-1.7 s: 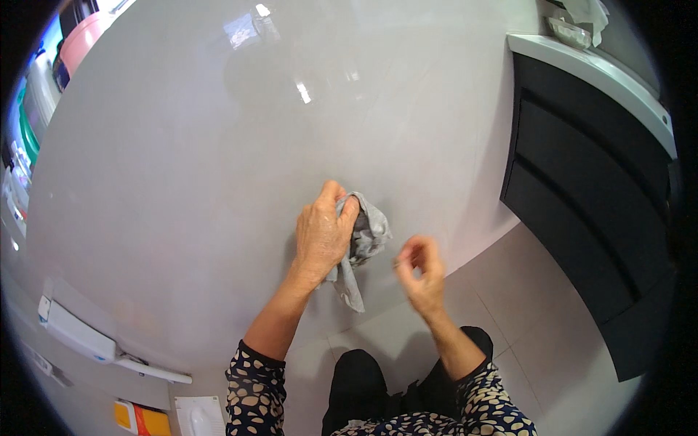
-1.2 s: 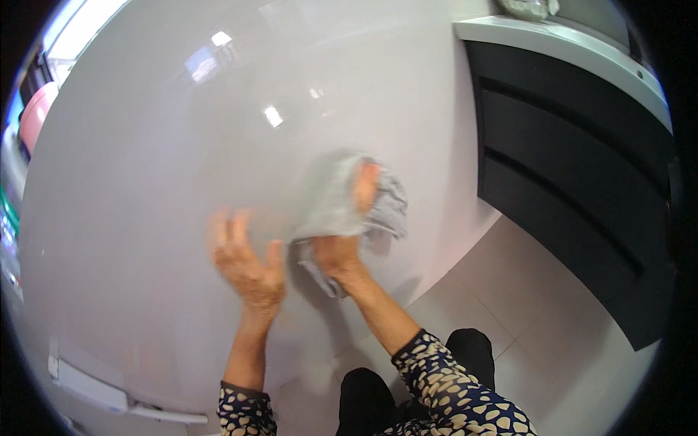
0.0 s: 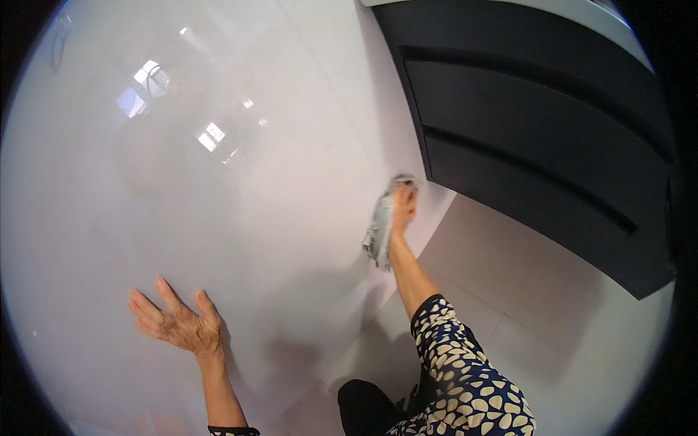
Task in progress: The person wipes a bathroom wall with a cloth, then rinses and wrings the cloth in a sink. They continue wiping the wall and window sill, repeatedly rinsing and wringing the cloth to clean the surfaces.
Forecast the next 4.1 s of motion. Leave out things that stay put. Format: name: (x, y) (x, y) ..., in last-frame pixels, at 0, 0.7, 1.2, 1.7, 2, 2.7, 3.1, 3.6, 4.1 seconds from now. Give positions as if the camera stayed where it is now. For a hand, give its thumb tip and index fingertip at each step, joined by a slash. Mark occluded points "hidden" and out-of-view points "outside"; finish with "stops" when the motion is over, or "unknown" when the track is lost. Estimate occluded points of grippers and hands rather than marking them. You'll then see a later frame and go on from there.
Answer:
gray cloth: (385, 218) (395, 210) (419, 222) (409, 229) (371, 207) (362, 196) (402, 222) (389, 230) (344, 237)
left hand: (197, 291)/(157, 279) (190, 298)/(145, 287) (177, 308)/(139, 299) (179, 307)/(139, 297) (242, 250)/(209, 237) (300, 317)/(273, 311) (275, 333)/(247, 328) (286, 292)/(258, 282) (326, 281)/(295, 267)
right hand: (383, 191)/(396, 186) (391, 193)/(409, 179) (422, 208)/(428, 200) (411, 213)/(419, 208) (357, 200)/(377, 183) (341, 193)/(348, 170) (403, 202)/(408, 195) (386, 220)/(391, 216) (316, 260)/(313, 242)

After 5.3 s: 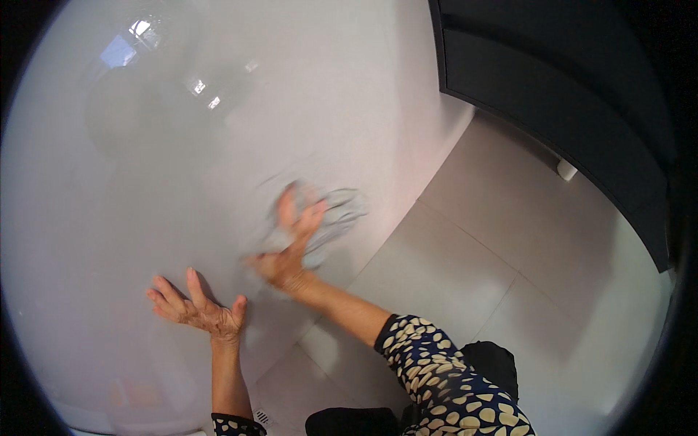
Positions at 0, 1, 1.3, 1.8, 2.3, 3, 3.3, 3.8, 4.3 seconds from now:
gray cloth: (312, 221) (376, 220) (383, 230) (338, 257) (346, 233) (248, 197) (184, 209) (38, 194) (147, 297)
left hand: (243, 295)/(187, 270) (177, 350)/(133, 341) (181, 361)/(130, 350) (226, 276)/(171, 251) (231, 291)/(194, 267) (245, 356)/(221, 346) (254, 358)/(229, 348) (236, 358)/(218, 350) (256, 350)/(234, 342)
right hand: (244, 245)/(273, 203) (386, 194)/(398, 186) (384, 208)/(390, 205) (343, 238)/(350, 239) (350, 213)/(355, 218) (202, 205)/(185, 202) (163, 208)/(147, 206) unknown

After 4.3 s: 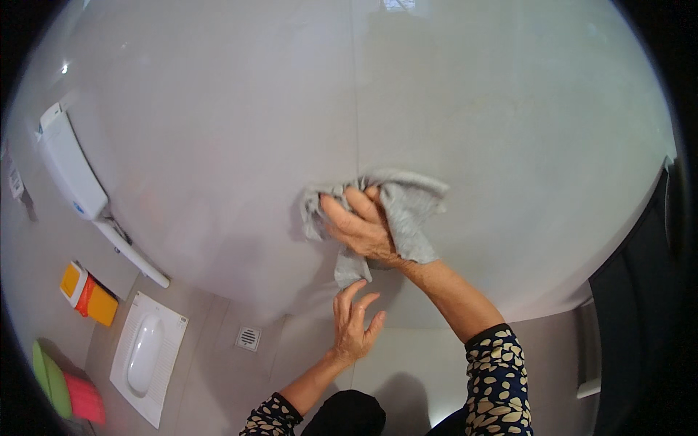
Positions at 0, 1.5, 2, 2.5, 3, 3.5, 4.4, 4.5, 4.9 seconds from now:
gray cloth: (384, 216) (208, 38) (398, 93) outside outside outside outside outside outside
left hand: (384, 313)/(375, 295) (243, 42)/(201, 26) (461, 141)/(461, 99) outside outside unknown
right hand: (348, 219)/(342, 216) (479, 182)/(500, 160) (501, 172)/(518, 150) (501, 129)/(513, 104) (501, 135)/(501, 109) (503, 139)/(504, 109) (499, 137)/(504, 110) (503, 138)/(508, 112) (521, 149)/(526, 114)

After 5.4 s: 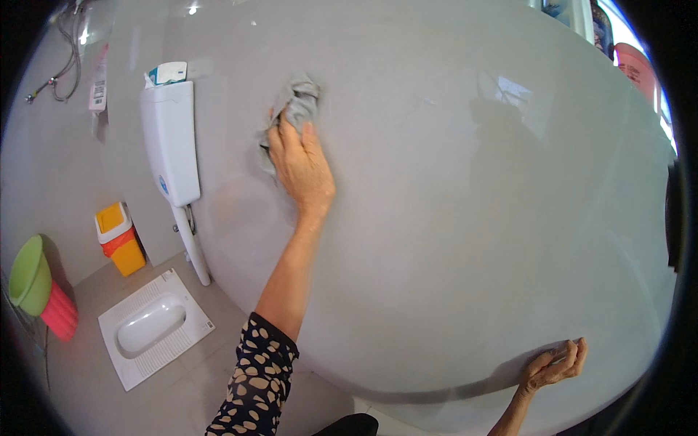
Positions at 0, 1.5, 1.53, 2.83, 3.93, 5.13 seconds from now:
gray cloth: (290, 118) (248, 155) (257, 158) (251, 203) (345, 279) (361, 336)
left hand: (311, 127)/(289, 111) (267, 163)/(245, 152) (275, 168)/(253, 155) (268, 215)/(256, 204) (361, 292)/(340, 268) (387, 344)/(367, 323)
right hand: (559, 356)/(575, 340) (529, 342)/(551, 326) (530, 342)/(552, 326) (553, 356)/(573, 341) (554, 354)/(569, 337) (561, 347)/(575, 335)

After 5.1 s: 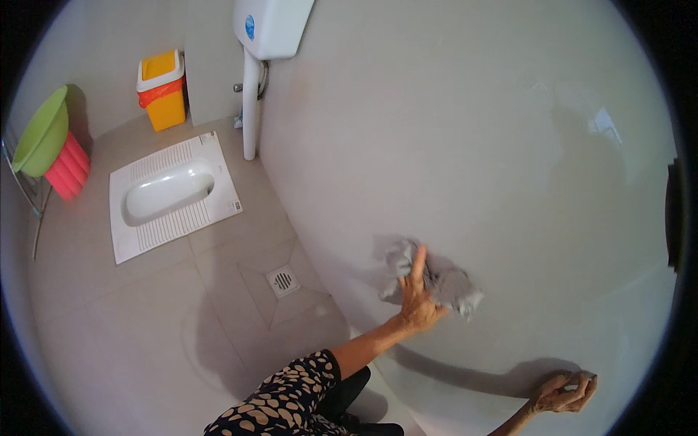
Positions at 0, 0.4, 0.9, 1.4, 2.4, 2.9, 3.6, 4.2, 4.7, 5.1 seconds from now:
gray cloth: (434, 280) (347, 171) (361, 187) (411, 306) (348, 254) (347, 269) (333, 255) (446, 307) (449, 330) (454, 386)
left hand: (454, 298)/(448, 270) (366, 187)/(343, 170) (384, 211)/(362, 189) (422, 310)/(414, 289) (365, 270)/(347, 260) (364, 282)/(348, 278) (348, 263)/(344, 262) (463, 328)/(464, 303) (462, 343)/(467, 318) (424, 382)/(462, 375)
right hand: (577, 376)/(589, 373) (579, 382)/(590, 380) (579, 380)/(592, 378) (584, 386)/(589, 387) (570, 406)/(589, 400) (573, 403)/(594, 399) (586, 401)/(593, 398) (562, 398)/(577, 391) (552, 400)/(569, 395) (431, 404)/(458, 395)

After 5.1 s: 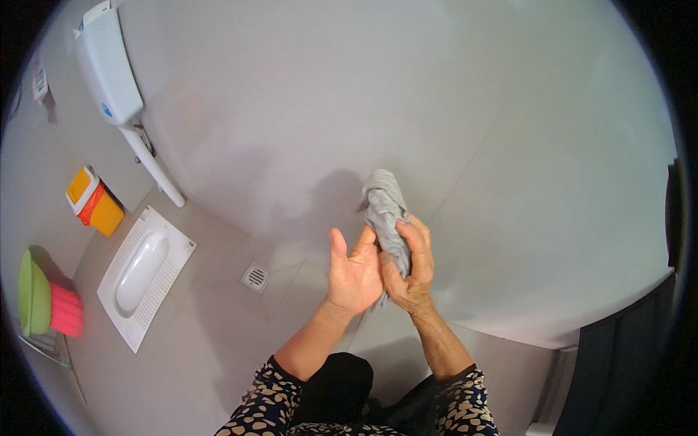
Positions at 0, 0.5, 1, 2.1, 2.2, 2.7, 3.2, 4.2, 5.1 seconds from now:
gray cloth: (386, 218) (443, 152) (392, 193) (300, 153) (326, 145) (450, 115) (538, 112) (438, 151) (543, 281)
left hand: (338, 227)/(392, 207) (319, 220)/(313, 201) (345, 249)/(353, 240) (339, 273)/(349, 273) (342, 273)/(351, 274) (365, 275)/(368, 277) (377, 279)/(376, 280) (361, 292)/(366, 292) (354, 300)/(362, 301)
right hand: (388, 254)/(399, 224) (438, 151)/(434, 136) (404, 202)/(393, 188) (310, 160)/(281, 148) (342, 150)/(315, 136) (438, 118)/(449, 89) (566, 101)/(573, 62) (420, 167)/(428, 147) (555, 279)/(573, 291)

